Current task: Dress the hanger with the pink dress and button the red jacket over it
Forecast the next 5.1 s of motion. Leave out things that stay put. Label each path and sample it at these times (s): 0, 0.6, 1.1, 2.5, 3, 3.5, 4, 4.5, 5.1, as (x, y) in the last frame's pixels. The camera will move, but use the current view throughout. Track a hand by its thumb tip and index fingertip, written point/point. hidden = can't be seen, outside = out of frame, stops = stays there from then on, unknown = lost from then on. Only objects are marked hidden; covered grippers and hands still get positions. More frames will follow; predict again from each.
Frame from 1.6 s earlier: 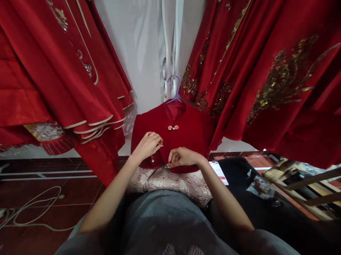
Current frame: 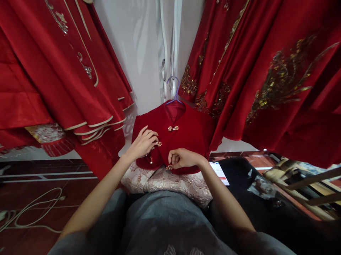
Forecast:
red velvet jacket: (172, 138) (172, 138) (175, 138) (173, 117) (174, 121) (187, 134) stops
pink brocade dress: (170, 183) (170, 183) (170, 183) (170, 183) (170, 183) (173, 164) (173, 171) stops
left hand: (157, 143)/(158, 143) (166, 134)/(172, 129) (172, 132)/(175, 130) (140, 116)/(142, 105) (146, 113)/(148, 117) (141, 118)/(142, 123) (160, 134)/(160, 139) (179, 140)/(178, 141) (177, 141)/(178, 142)
right hand: (174, 169)/(171, 164) (175, 172)/(171, 167) (177, 172)/(173, 167) (193, 113)/(201, 115) (204, 108)/(207, 120) (217, 119)/(214, 119) (206, 128)/(203, 130) (213, 116)/(209, 116) (222, 122)/(220, 122)

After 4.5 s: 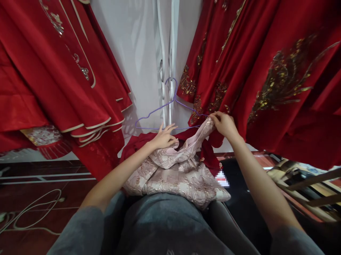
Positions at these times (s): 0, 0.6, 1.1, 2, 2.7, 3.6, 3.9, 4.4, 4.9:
red velvet jacket: (181, 138) (181, 138) (181, 138) (181, 138) (181, 138) (181, 138) (181, 138) (181, 138) (133, 146)
left hand: (177, 141)/(176, 142) (175, 142)/(177, 143) (176, 142)/(176, 143) (175, 139)/(175, 142) (183, 141)/(182, 144) (131, 129)/(132, 130) (133, 125)/(134, 125) (143, 113)/(146, 115) (140, 121)/(138, 121)
right hand: (212, 116)/(208, 117) (221, 123)/(219, 123) (219, 120)/(216, 120) (224, 119)/(221, 120) (209, 111)/(206, 112) (199, 110)/(200, 111) stops

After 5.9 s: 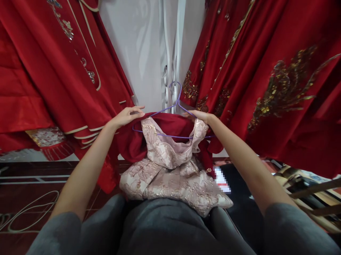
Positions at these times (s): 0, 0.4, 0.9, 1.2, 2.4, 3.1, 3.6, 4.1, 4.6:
red velvet jacket: (170, 126) (172, 124) (176, 127) (175, 127) (174, 145) stops
left hand: (145, 116)/(146, 116) (141, 109)/(140, 113) (140, 111)/(139, 109) (152, 123)/(146, 120) (177, 138)/(173, 134) (178, 137)/(177, 133) (177, 138)/(178, 135) (176, 143)/(177, 141) (176, 151)/(174, 150)
right hand: (183, 113)/(184, 120) (210, 114)/(205, 110) (234, 121)/(227, 120) (210, 138)/(208, 131) (182, 137)/(184, 134) (182, 134)/(181, 130) (179, 137)/(179, 130) (185, 145)/(187, 131) (181, 152)/(181, 146)

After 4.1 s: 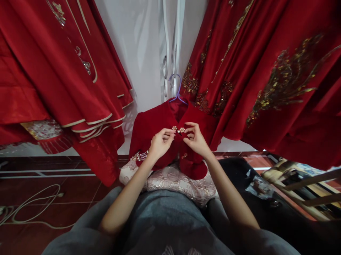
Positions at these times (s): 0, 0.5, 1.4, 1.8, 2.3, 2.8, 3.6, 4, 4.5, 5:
left hand: (175, 137)/(176, 134) (175, 144)/(173, 144) (162, 145)/(162, 139) (161, 143)/(161, 139) (161, 141)/(160, 138) (161, 140)/(161, 138) (159, 140)/(159, 138) (161, 141)/(160, 139) (155, 146)/(155, 145) (160, 164)/(159, 162)
right hand: (184, 139)/(187, 125) (180, 145)/(180, 140) (166, 145)/(172, 140) (163, 142)/(163, 136) (163, 139)/(159, 135) (165, 138)/(159, 135) (164, 138)/(161, 136) (165, 143)/(162, 140) (174, 148)/(173, 147) (166, 166)/(167, 162)

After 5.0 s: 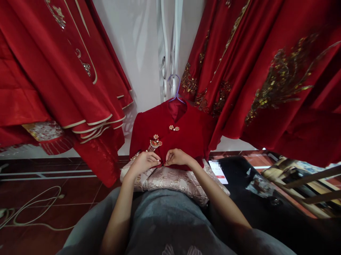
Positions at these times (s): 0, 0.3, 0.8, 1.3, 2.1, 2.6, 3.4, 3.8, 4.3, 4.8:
left hand: (160, 163)/(159, 161) (161, 164)/(161, 161) (160, 160)/(159, 158) (159, 160)/(160, 159) (159, 161)/(158, 158) (160, 160)/(159, 160) (160, 141)/(160, 140) (162, 140)/(161, 141) (164, 133)/(166, 132) (177, 129)/(177, 127)
right hand: (167, 165)/(167, 161) (164, 161)/(162, 158) (162, 157)/(160, 155) (161, 157)/(160, 155) (167, 157)/(167, 155) (162, 161)/(165, 157) (181, 161)/(183, 156) (180, 160)/(182, 156) (184, 159)/(185, 155) (191, 148)/(189, 145)

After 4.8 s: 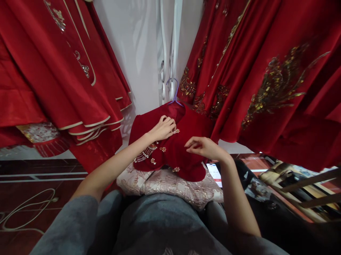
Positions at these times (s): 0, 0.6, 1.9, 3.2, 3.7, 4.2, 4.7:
red velvet jacket: (172, 142) (172, 142) (172, 128) (178, 141) stops
pink brocade dress: (168, 183) (168, 183) (168, 183) (171, 175) stops
left hand: (175, 132)/(175, 130) (175, 127)/(175, 122) (143, 110)/(140, 119) (163, 133)/(162, 137) (169, 145)/(168, 148) stops
right hand: (188, 152)/(186, 148) (180, 135)/(177, 124) (199, 113)/(203, 124) (203, 129)/(200, 129) (217, 125)/(217, 125) (219, 124)/(219, 123) (219, 126)/(220, 126)

